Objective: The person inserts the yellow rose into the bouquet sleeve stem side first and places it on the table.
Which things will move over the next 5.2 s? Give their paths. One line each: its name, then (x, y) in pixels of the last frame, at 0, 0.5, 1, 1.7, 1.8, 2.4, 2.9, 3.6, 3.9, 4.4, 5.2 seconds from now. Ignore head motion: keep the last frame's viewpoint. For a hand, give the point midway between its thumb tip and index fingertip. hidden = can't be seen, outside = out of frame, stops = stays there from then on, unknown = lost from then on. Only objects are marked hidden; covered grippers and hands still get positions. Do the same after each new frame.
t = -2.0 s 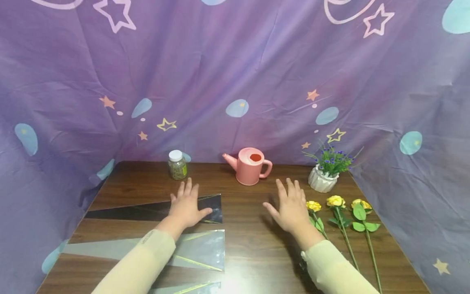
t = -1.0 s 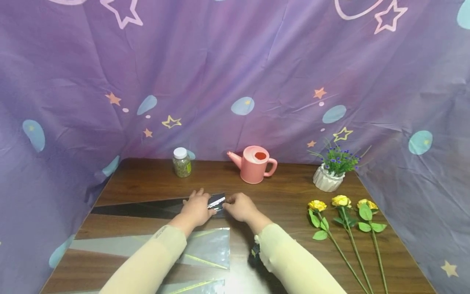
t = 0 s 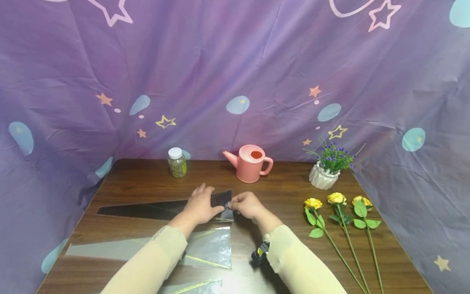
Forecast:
black bouquet sleeve: (164, 210) (169, 211) (173, 209) (176, 211) stops
yellow rose with stem: (324, 230) (324, 230) (324, 230) (324, 230) (324, 230) (324, 230) (324, 230) (325, 233) (324, 230) (312, 196) (263, 176)
left hand: (225, 196) (232, 196) (235, 191) (233, 199) (233, 200) (234, 200) (233, 198) (232, 197) (231, 197) (232, 197) (238, 196)
right hand: (237, 204) (240, 203) (240, 204) (247, 200) (248, 201) (250, 197) (304, 195) (331, 232) (330, 232) (317, 199) (269, 171)

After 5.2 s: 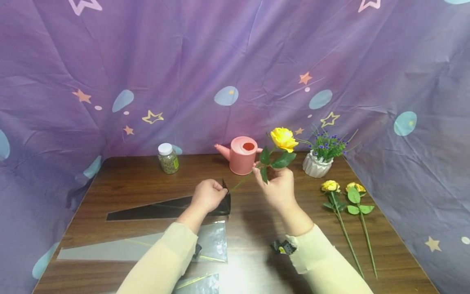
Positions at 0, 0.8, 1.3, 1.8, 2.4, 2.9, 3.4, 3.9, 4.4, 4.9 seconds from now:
yellow rose with stem: (254, 169) (243, 178) (238, 184) (240, 184) (236, 187) (233, 186) (234, 187) (232, 184) (232, 187) (231, 189)
left hand: (231, 190) (234, 185) (235, 184) (236, 185) (236, 184) (236, 184) (237, 183) (235, 180) stops
right hand: (261, 163) (251, 172) (246, 178) (258, 173) (253, 175) (261, 165) (258, 169) (253, 177) (248, 184) (244, 191)

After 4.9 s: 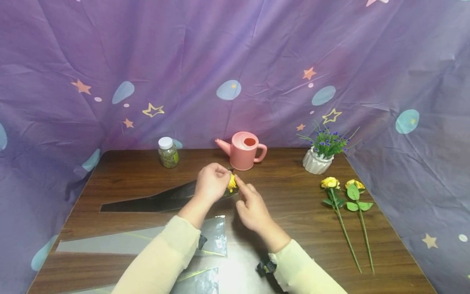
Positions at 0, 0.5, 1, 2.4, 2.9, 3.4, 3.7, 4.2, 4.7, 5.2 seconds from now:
black bouquet sleeve: (170, 201) (169, 200) (167, 199) (162, 193) stops
translucent gray bouquet sleeve: (141, 240) (141, 240) (141, 240) (141, 240) (141, 240) (146, 240) (147, 242) (151, 245) (157, 244) (157, 244)
yellow rose with stem: (231, 185) (228, 186) (227, 190) (208, 193) (193, 193) stops
left hand: (236, 172) (235, 173) (236, 173) (219, 195) (228, 234) (227, 232) (228, 231) (235, 214) (238, 205) (233, 208)
right hand: (245, 186) (247, 180) (237, 184) (238, 203) (238, 214) (233, 229) (230, 230) (237, 217) (240, 213) (239, 213)

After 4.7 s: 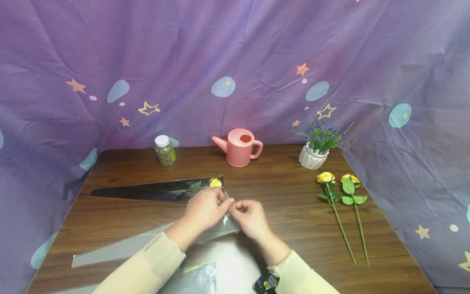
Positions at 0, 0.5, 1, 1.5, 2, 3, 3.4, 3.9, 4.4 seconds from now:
yellow rose with stem: (334, 206) (334, 206) (334, 206) (334, 206) (334, 206) (334, 206) (332, 205) (320, 191) (300, 181)
left hand: (234, 200) (229, 204) (230, 206) (232, 211) (228, 210) (227, 206) stops
right hand: (237, 209) (235, 208) (240, 210) (235, 214) (246, 208) (341, 202) (338, 206) (324, 187) (304, 177)

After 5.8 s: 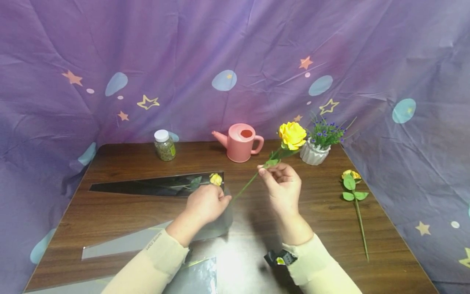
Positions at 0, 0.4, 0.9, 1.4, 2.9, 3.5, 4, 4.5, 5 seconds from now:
translucent gray bouquet sleeve: (154, 233) (157, 231) (158, 230) (161, 229) (160, 227) (162, 229) (164, 225) (162, 220) (161, 219)
yellow rose with stem: (258, 172) (253, 178) (246, 183) (240, 190) (237, 195) (235, 192) (235, 193) (232, 197) (229, 199)
left hand: (232, 200) (235, 197) (235, 194) (236, 192) (237, 193) (236, 190) (237, 187) stops
right hand: (270, 168) (262, 173) (257, 176) (248, 185) (263, 175) (257, 179) (250, 184) (245, 191) (250, 188)

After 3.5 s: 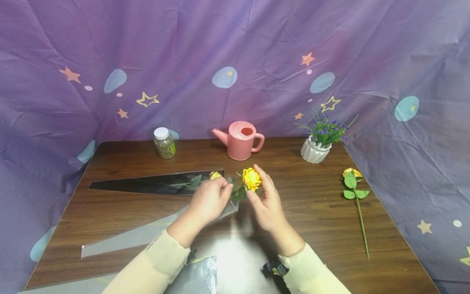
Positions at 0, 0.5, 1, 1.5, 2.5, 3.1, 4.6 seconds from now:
translucent gray bouquet sleeve: (162, 227) (163, 223) (162, 218) (161, 217) (155, 210) (152, 217) (151, 217)
translucent gray bouquet sleeve: (180, 279) (180, 279) (180, 279) (180, 279) (180, 279) (180, 279) (136, 268)
yellow rose with stem: (235, 190) (236, 191) (232, 196) (229, 197) (209, 215) (211, 214) (190, 215)
left hand: (237, 188) (237, 185) (236, 182) (235, 184) (218, 210) (221, 213) (228, 248)
right hand: (257, 177) (251, 183) (246, 189) (250, 186) (232, 215) (236, 214) (237, 251)

